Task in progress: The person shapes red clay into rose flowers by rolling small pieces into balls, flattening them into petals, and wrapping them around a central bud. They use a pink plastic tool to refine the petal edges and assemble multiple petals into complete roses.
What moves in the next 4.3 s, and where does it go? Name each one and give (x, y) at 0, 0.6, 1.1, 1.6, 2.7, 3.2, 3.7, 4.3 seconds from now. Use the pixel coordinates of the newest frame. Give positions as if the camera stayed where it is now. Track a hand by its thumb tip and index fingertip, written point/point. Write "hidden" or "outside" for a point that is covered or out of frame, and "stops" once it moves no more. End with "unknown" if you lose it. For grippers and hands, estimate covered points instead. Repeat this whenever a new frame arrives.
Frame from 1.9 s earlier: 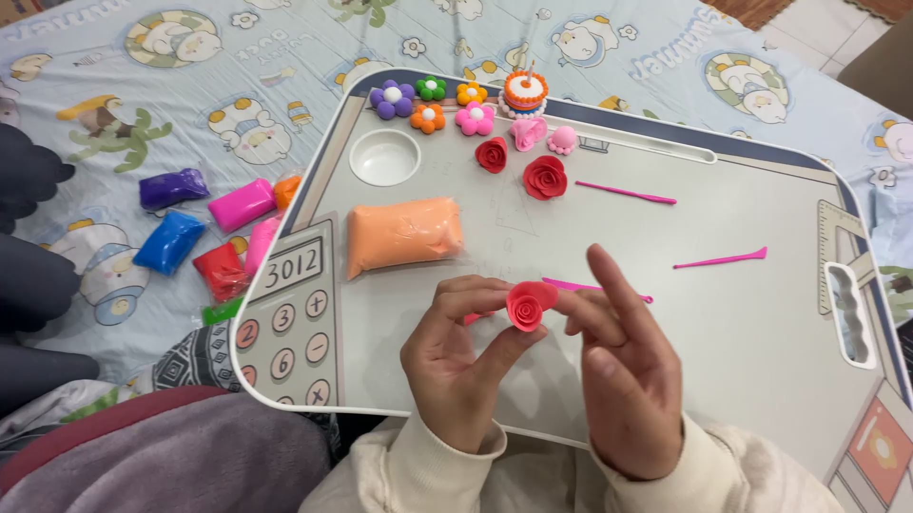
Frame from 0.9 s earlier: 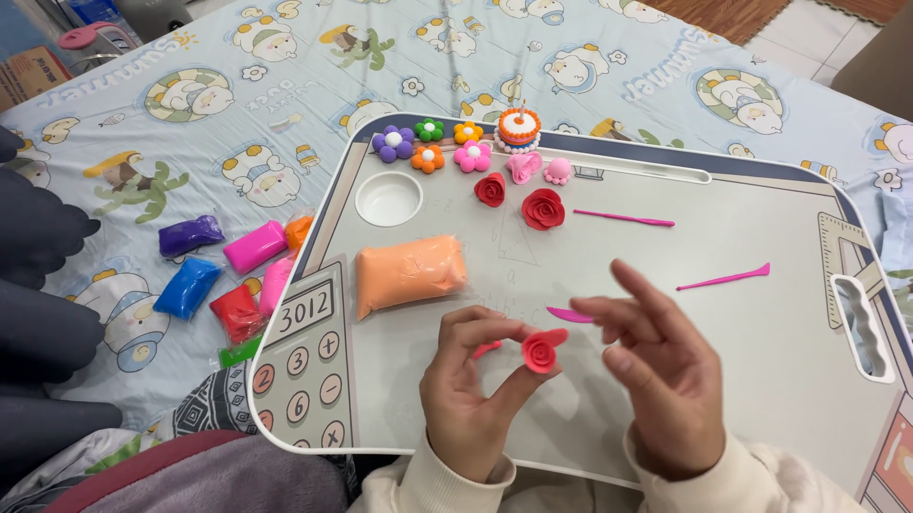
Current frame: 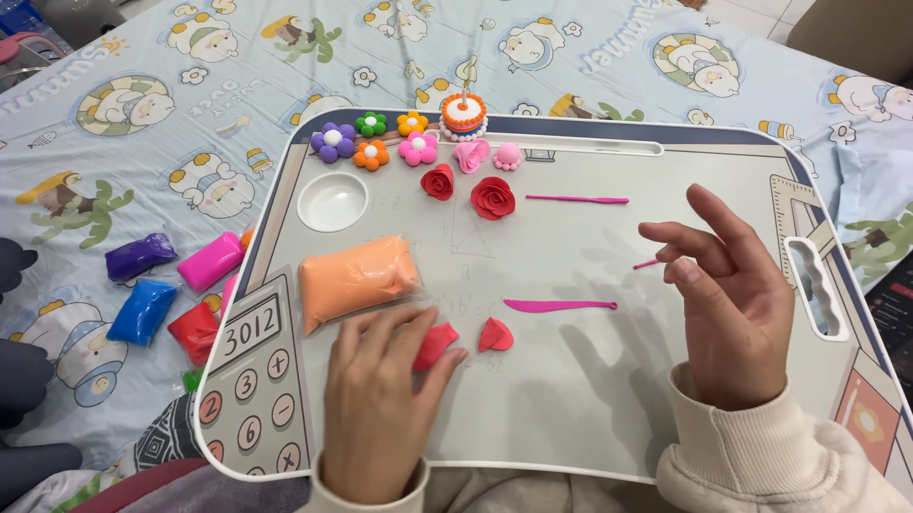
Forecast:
red clay lump: (434, 345) (461, 389) (442, 424) (398, 376) (373, 377) stops
small red clay piece (petal): hidden hidden (494, 424) (574, 327) (443, 416) hidden hidden hidden
left hand: (460, 351)/(433, 313) (472, 404)/(469, 364) (473, 429)/(468, 424) (437, 393)/(413, 336) (373, 375)/(425, 279) unknown
right hand: (682, 265)/(695, 194) (486, 409)/(465, 359) (482, 431)/(478, 429) (559, 339)/(555, 327) (454, 503)/(450, 296) (374, 394)/(429, 280) (332, 381)/(389, 264) (330, 494)/(290, 382)

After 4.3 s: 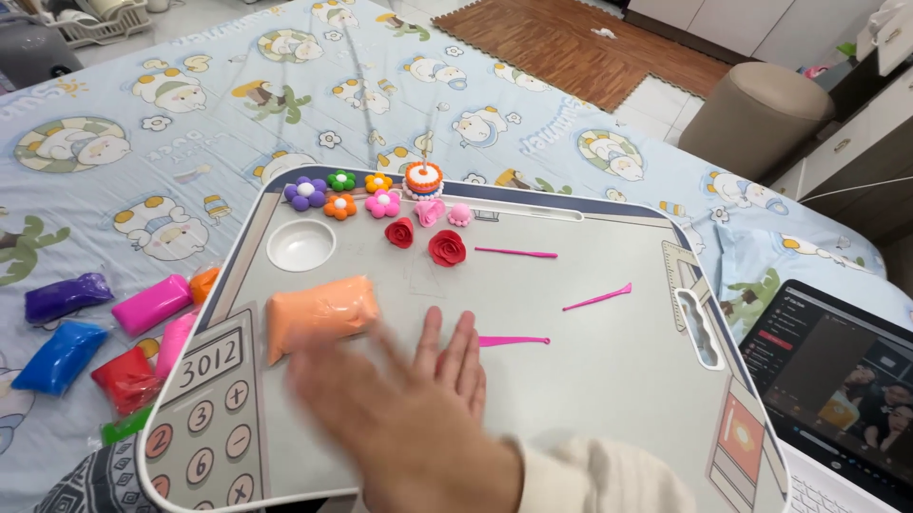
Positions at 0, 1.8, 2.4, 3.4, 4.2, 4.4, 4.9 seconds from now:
left hand: (349, 361)/(424, 311) (351, 323)/(426, 275) (380, 352)/(435, 280) (389, 356)/(440, 305) (328, 334)/(393, 271) (320, 334)/(393, 278) (332, 336)/(406, 279)
right hand: (332, 479)/(299, 383) (443, 460)/(431, 320) outside/(321, 385) (363, 507)/(329, 316) (360, 471)/(333, 301) outside/(323, 359) outside/(350, 326)

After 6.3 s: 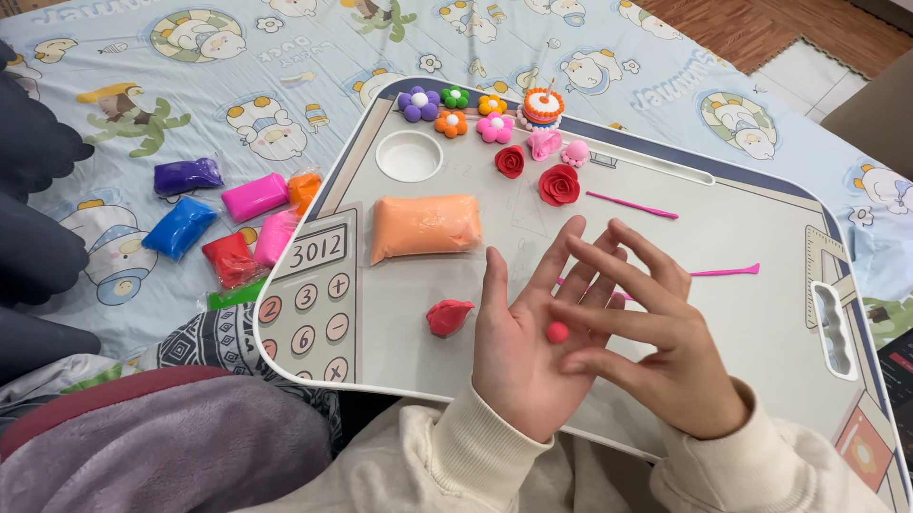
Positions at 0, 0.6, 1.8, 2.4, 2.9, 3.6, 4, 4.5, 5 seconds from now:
small red clay piece (petal): (556, 332) (647, 308) (637, 341) (645, 343) (638, 338) (642, 351) (644, 345) (635, 333) (622, 349)
left hand: (491, 244)/(580, 216) (441, 238)/(495, 224) (640, 360)/(629, 319) (637, 358)/(630, 326) (632, 352)/(626, 329) (646, 378)/(640, 316) (645, 369)/(633, 323) (625, 344)/(618, 309) (601, 328)/(644, 306)
right hand: (569, 362)/(555, 316) (652, 323)/(650, 295) (638, 341)/(631, 334) (647, 345)/(637, 337) (661, 361)/(640, 306) (644, 347)/(634, 340) (661, 340)/(643, 340) (659, 374)/(629, 298) (607, 354)/(612, 339)

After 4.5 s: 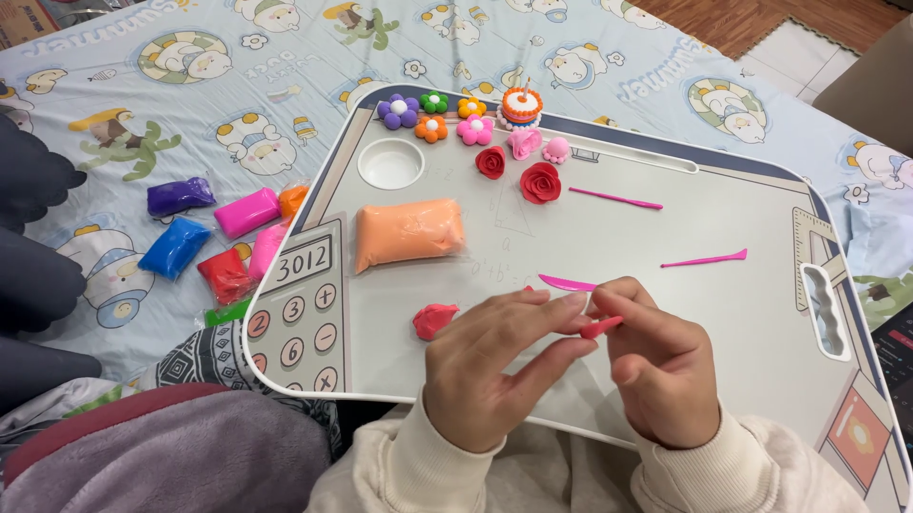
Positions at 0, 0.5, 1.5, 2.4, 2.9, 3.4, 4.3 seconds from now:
small red clay piece (petal): (601, 328) (592, 344) (595, 322) (596, 325) (587, 322) (569, 346) (563, 328)
left hand: (589, 339)/(574, 305) (568, 325)/(600, 301) (583, 327)/(567, 277) (575, 367)/(552, 267) (571, 331)/(545, 263) (567, 354)/(570, 289) (570, 338)/(542, 249)
right hand: (629, 367)/(600, 292) (582, 349)/(586, 334) (616, 323)/(593, 300) (603, 318)/(591, 317) (602, 328)/(585, 314) (577, 357)/(571, 324) (603, 340)/(590, 267)

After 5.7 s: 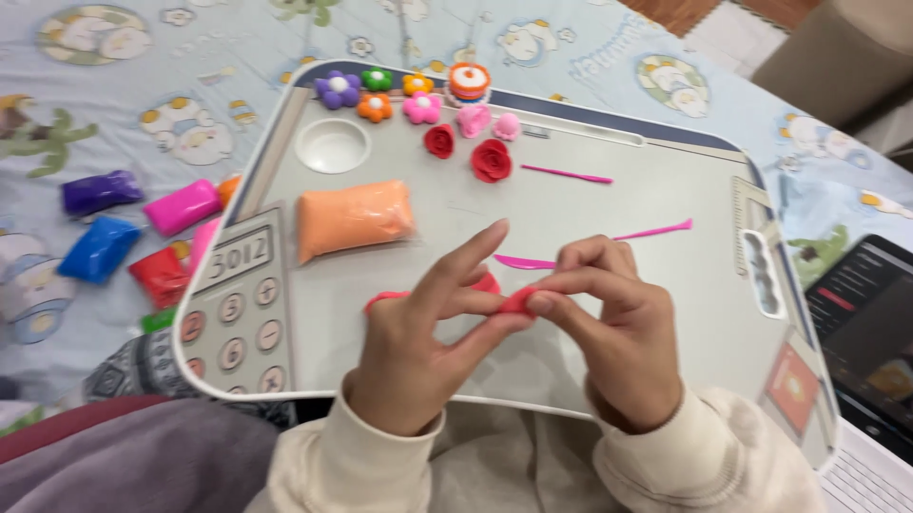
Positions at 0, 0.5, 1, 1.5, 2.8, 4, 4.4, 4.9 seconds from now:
small red clay piece (petal): (519, 302) (511, 295) (513, 285) (498, 296) (504, 285) (503, 305) (503, 295) (508, 293)
left hand: (527, 323)/(490, 228) (496, 283)/(468, 220) (494, 278)/(472, 219) (504, 284)/(478, 236) (488, 277)/(453, 219) (525, 319)/(476, 226) (533, 325)/(469, 215) (517, 311)/(462, 216)
right hand: (531, 297)/(529, 288) (546, 289)/(520, 274) (521, 299)/(518, 290) (507, 320)/(507, 303) (527, 284)/(507, 259) (542, 274)/(500, 272) (521, 288)/(511, 295) (517, 279)/(507, 288)

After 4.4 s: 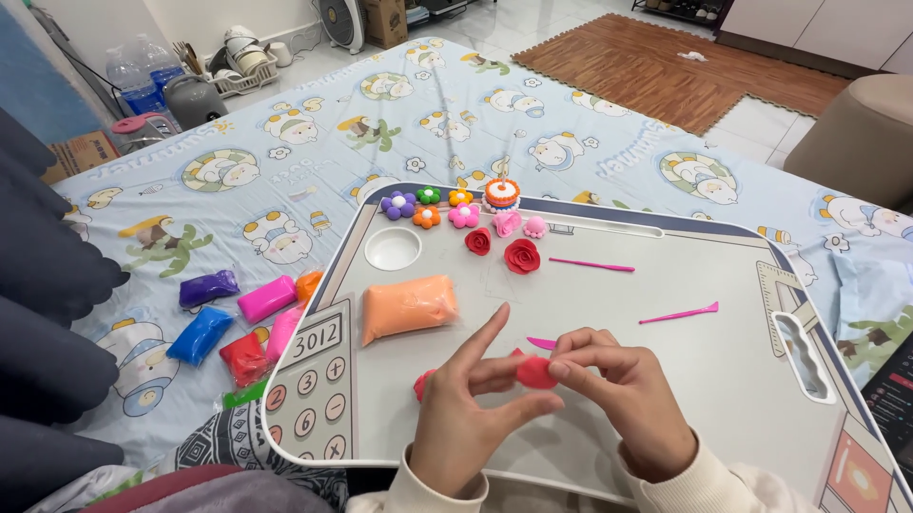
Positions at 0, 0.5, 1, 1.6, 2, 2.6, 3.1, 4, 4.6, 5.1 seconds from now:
red clay rose: hidden (519, 358) (519, 358) (526, 354) (540, 337) (535, 332) (533, 333) (546, 341) (544, 351) (544, 358)
small red clay piece (petal): (536, 372) (541, 371) (544, 359) (576, 326) (568, 325) (559, 336) (559, 341) (569, 342) (563, 340) (557, 341)
left hand: (560, 396)/(505, 305) (547, 385)/(499, 305) (529, 376)/(486, 309) (524, 361)/(519, 359) (538, 352)/(529, 334) (538, 350)/(525, 332) (537, 353)/(520, 335) (554, 354)/(543, 330) (561, 361)/(542, 322) (568, 363)/(540, 321)
right hand: (553, 366)/(545, 373) (549, 358)/(541, 366) (559, 355)/(549, 323) (600, 326)/(582, 301) (589, 338)/(584, 293) (581, 349)/(571, 301) (580, 350)/(571, 299) (600, 346)/(583, 286) (605, 343)/(583, 284) (612, 340)/(583, 285)

